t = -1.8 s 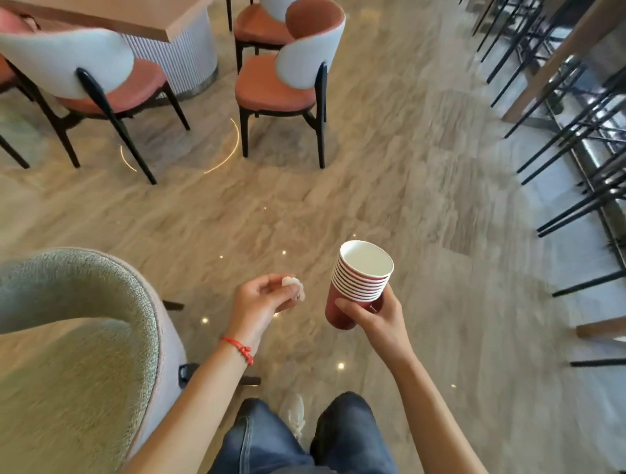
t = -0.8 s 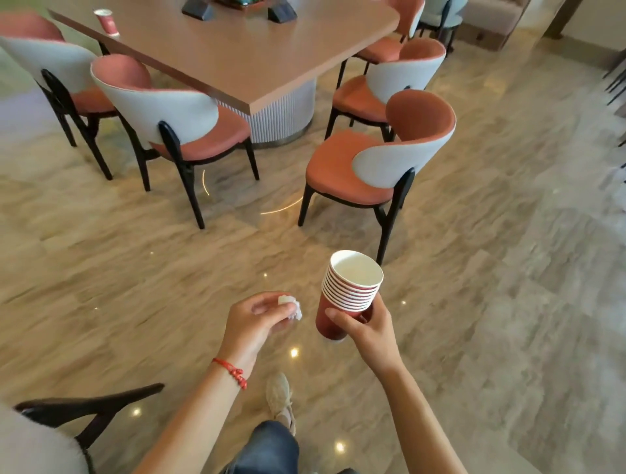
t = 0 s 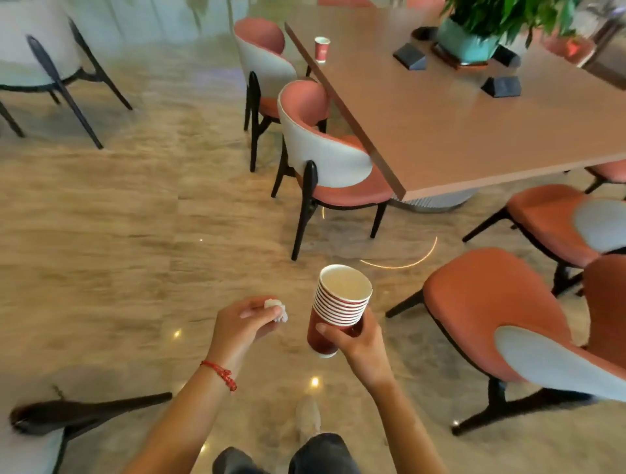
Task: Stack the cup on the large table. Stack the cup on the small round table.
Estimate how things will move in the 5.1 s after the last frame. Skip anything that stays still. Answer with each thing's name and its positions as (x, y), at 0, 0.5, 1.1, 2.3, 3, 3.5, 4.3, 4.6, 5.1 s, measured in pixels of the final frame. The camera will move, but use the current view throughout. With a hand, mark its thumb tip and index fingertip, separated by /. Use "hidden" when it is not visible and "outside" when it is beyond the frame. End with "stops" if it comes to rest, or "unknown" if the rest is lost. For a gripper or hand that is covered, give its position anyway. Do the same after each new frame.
stack of red paper cups: (339, 306) (291, 218) (248, 113) (241, 28) (292, 21) (320, 29) (330, 49) (327, 56) (330, 56)
crumpled white tissue: (277, 310) (246, 234) (206, 121) (219, 30) (272, 23) (298, 28) (308, 40) (308, 41) (311, 45)
left hand: (280, 310)/(283, 309) (248, 233)/(245, 225) (209, 120)/(206, 115) (221, 33)/(219, 25) (273, 24)/(274, 21) (299, 28)/(301, 27) (309, 40)/(311, 40) (309, 42)/(311, 41) (312, 45)/(314, 45)
right hand: (317, 329)/(335, 298) (280, 236)/(288, 210) (237, 124)/(248, 111) (232, 34)/(241, 28) (280, 18)/(294, 26) (309, 30)/(321, 31) (319, 51)/(332, 48) (316, 56)/(332, 56) (318, 55)/(329, 57)

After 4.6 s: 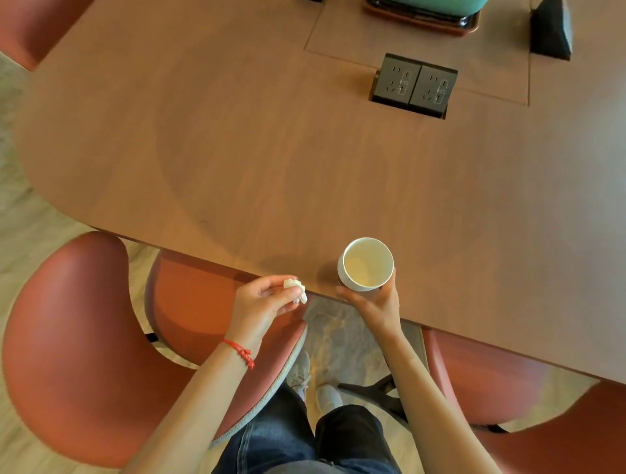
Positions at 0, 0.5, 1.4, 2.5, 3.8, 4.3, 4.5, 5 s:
stack of red paper cups: (366, 266) (386, 270) outside outside hidden hidden hidden hidden
crumpled white tissue: (295, 290) (312, 289) outside outside hidden hidden hidden hidden
red paper cup: (357, 283) (361, 294) outside outside hidden hidden hidden hidden
left hand: (300, 290)/(298, 280) (316, 289)/(314, 279) outside/(500, 473) outside unknown
right hand: (336, 289)/(372, 254) (357, 293)/(382, 270) outside outside unknown

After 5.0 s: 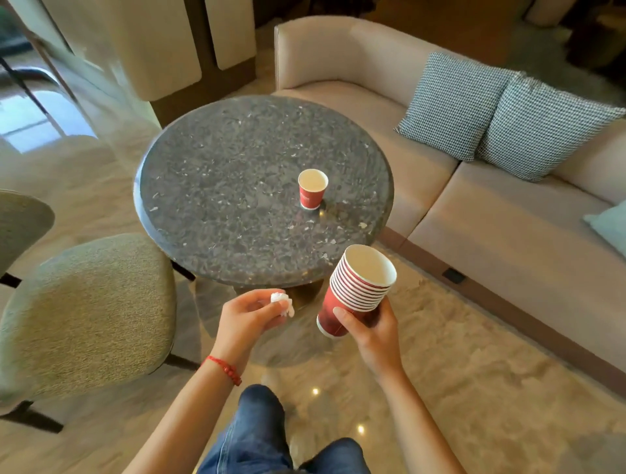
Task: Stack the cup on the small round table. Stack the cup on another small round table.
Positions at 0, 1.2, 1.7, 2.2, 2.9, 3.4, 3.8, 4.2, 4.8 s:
stack of red paper cups: (358, 287) (320, 154) (316, 179) (330, 188) (468, 280) outside outside outside outside
crumpled white tissue: (283, 304) (270, 181) (262, 181) (274, 186) (407, 242) (571, 406) outside outside outside
red paper cup: (335, 318) (308, 170) hidden hidden hidden hidden hidden hidden hidden
red paper cup: (312, 189) (312, 189) (312, 196) (312, 203) (432, 282) (580, 469) outside outside outside
left hand: (286, 300)/(287, 294) (273, 180)/(273, 178) (266, 182)/(265, 176) (277, 187)/(277, 182) (409, 244)/(413, 239) (571, 410)/(586, 406) outside outside outside
right hand: (334, 312)/(353, 285) (304, 168)/(321, 158) (295, 196)/(318, 172) (307, 201)/(332, 186) (430, 274)/(467, 280) (581, 458)/outside outside outside outside

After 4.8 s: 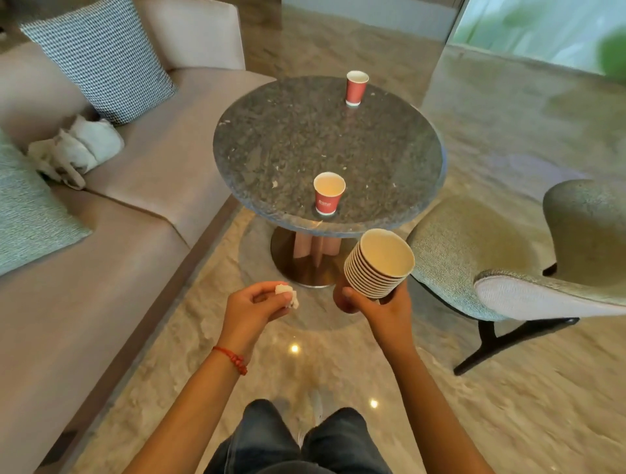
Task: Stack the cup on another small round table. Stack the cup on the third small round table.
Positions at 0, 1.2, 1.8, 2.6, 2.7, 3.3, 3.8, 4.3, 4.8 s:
stack of red paper cups: (376, 268) (341, 167) (337, 181) (438, 242) (465, 268) outside outside outside outside
crumpled white tissue: (287, 295) (288, 175) (286, 176) (376, 208) (402, 225) (613, 420) outside outside outside
red paper cup: (329, 193) (329, 193) (357, 214) (402, 248) (424, 270) outside outside outside outside
left hand: (290, 294)/(288, 285) (290, 176)/(290, 167) (289, 177)/(289, 169) (378, 213)/(384, 205) (402, 230)/(411, 222) (616, 428)/(625, 427) outside outside outside
right hand: (343, 292)/(377, 261) (320, 185)/(344, 161) (317, 199)/(340, 174) (401, 239)/(430, 241) (424, 261)/(454, 266) outside outside outside outside

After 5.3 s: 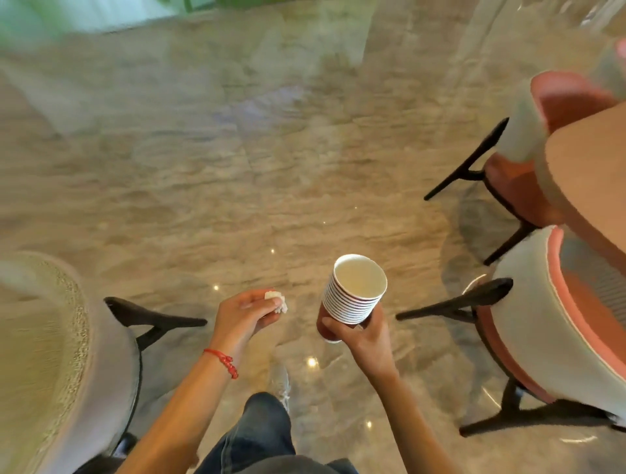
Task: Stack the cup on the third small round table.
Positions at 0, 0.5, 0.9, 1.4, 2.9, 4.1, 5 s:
stack of red paper cups: (353, 293) (290, 171) (265, 96) (208, 46) outside outside outside
crumpled white tissue: (277, 301) (231, 184) (217, 114) (166, 64) outside outside outside
red paper cup: (331, 324) (276, 195) (259, 118) (203, 65) outside outside outside
left hand: (281, 300)/(282, 296) (233, 183)/(231, 178) (218, 113)/(216, 110) (167, 63)/(165, 61) outside outside outside
right hand: (326, 325)/(346, 297) (272, 194)/(285, 174) (254, 114)/(264, 101) (200, 63)/(206, 48) outside outside outside

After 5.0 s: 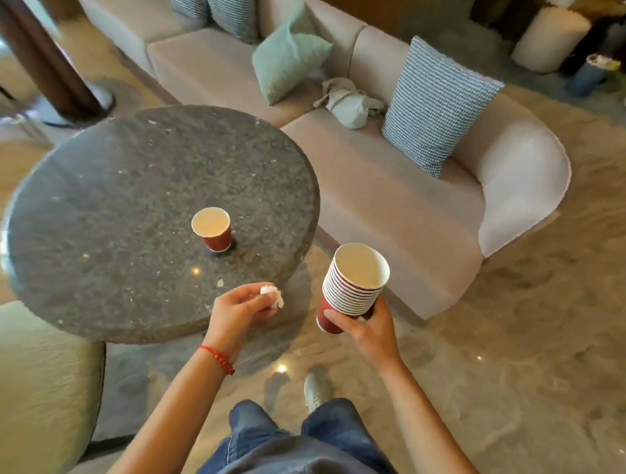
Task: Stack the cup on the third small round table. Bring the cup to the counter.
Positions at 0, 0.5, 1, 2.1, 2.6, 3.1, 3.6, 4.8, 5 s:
stack of red paper cups: (353, 283) (278, 215) (213, 181) (211, 218) (174, 245) (28, 457) outside hidden hidden
crumpled white tissue: (272, 296) (214, 271) (164, 243) (159, 258) (145, 312) outside outside hidden hidden
red paper cup: (333, 317) (272, 251) (208, 213) hidden hidden hidden hidden hidden hidden
red paper cup: (213, 230) (213, 230) (213, 230) hidden (189, 274) (87, 469) outside hidden hidden
left hand: (274, 292)/(276, 288) (216, 268)/(214, 262) (168, 242)/(167, 235) (161, 254)/(156, 249) (146, 307)/(137, 306) outside outside unknown
right hand: (325, 316)/(349, 280) (266, 252)/(275, 216) (202, 215)/(211, 184) (202, 245)/(212, 220) (184, 282)/(171, 245) outside/(33, 463) outside unknown

